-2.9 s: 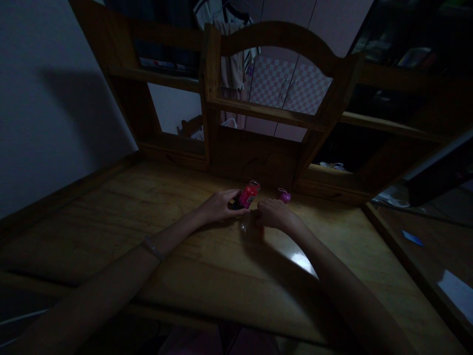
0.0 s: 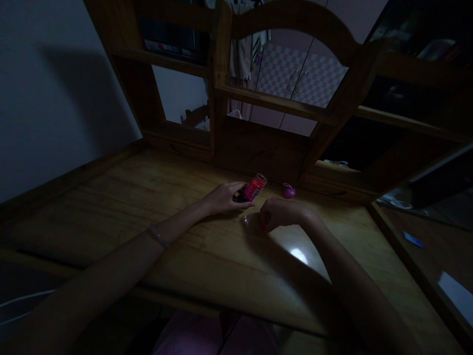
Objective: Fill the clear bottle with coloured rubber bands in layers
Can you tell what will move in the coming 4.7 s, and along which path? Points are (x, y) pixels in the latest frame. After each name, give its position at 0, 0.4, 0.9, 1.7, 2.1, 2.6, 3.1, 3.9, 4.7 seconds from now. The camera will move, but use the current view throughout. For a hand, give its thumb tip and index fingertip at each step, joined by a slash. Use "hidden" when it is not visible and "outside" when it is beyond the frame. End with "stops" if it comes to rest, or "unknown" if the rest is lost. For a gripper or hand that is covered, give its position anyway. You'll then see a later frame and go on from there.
clear bottle with coloured bands inside: (251, 189) (251, 190) (251, 193) (253, 200) (252, 199) (252, 196) stops
bunch of red rubber bands: (264, 223) (269, 215) (282, 176) (267, 193) (268, 192) (266, 187) (265, 188) hidden hidden
right hand: (268, 231)/(265, 227) (270, 225)/(270, 220) (282, 184)/(282, 182) (272, 193)/(265, 197) (274, 193)/(282, 209) (271, 187)/(268, 198) (266, 190)/(264, 189) (276, 180)/(278, 190) (274, 176)/(285, 198)

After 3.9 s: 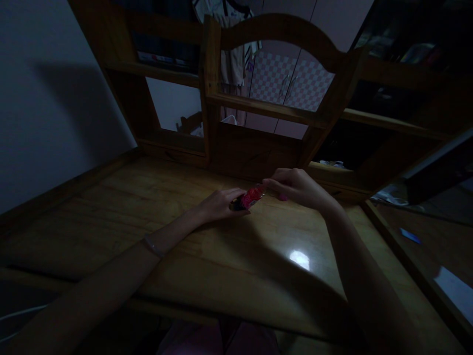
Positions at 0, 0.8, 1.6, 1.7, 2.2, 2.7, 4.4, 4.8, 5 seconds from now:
right hand: (268, 183)/(271, 193) (265, 180)/(278, 200) (260, 183)/(274, 203) (258, 185)/(271, 203) (262, 181)/(267, 200) (267, 177)/(269, 195) unknown

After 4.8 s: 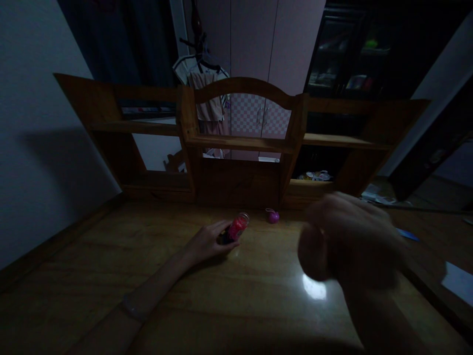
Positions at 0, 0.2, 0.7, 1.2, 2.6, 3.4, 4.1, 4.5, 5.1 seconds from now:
pink bottle cap with loop: (273, 216) (273, 216) (272, 217) (261, 201) (255, 219) (253, 218) (251, 217) stops
right hand: (302, 223)/(303, 233) (273, 202)/(275, 196) (275, 222)/(270, 216) (267, 212)/(260, 197) (260, 229)/(255, 218) (257, 229)/(251, 216) (257, 228)/(249, 212) (251, 219)/(247, 211) (249, 217)/(245, 207)

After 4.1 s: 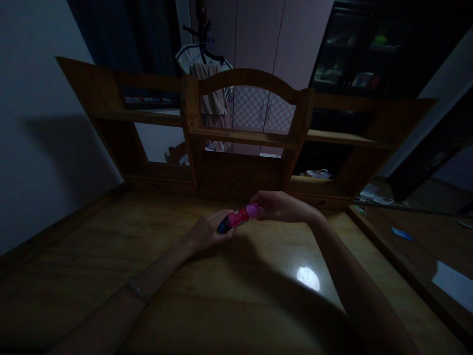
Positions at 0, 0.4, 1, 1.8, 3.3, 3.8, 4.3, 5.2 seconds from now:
left hand: (233, 231)/(235, 214) (234, 231)/(236, 214) (234, 231)/(236, 214) (234, 231)/(237, 214) (234, 230)/(236, 212) (232, 227)/(233, 211) (236, 233)/(236, 220) (237, 233)/(233, 223)
right hand: (259, 220)/(251, 205) (253, 211)/(249, 204) (251, 209)/(247, 200) (256, 222)/(251, 207) (249, 217)/(254, 216) (244, 207)/(245, 206) (244, 207)/(249, 216) (245, 202)/(248, 216)

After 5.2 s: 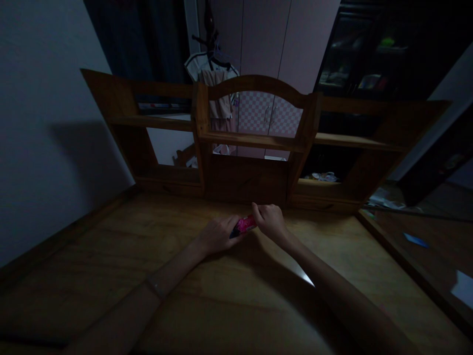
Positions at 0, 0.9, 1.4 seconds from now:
clear bottle with coloured bands inside: (243, 226) (234, 207) (231, 204)
pink bottle cap with loop: hidden (244, 196) (231, 186)
left hand: (244, 235)/(240, 226) (236, 215)/(229, 211) (225, 203)/(239, 211)
right hand: (252, 204)/(256, 218) (260, 196)/(256, 204) (221, 218)/(232, 204)

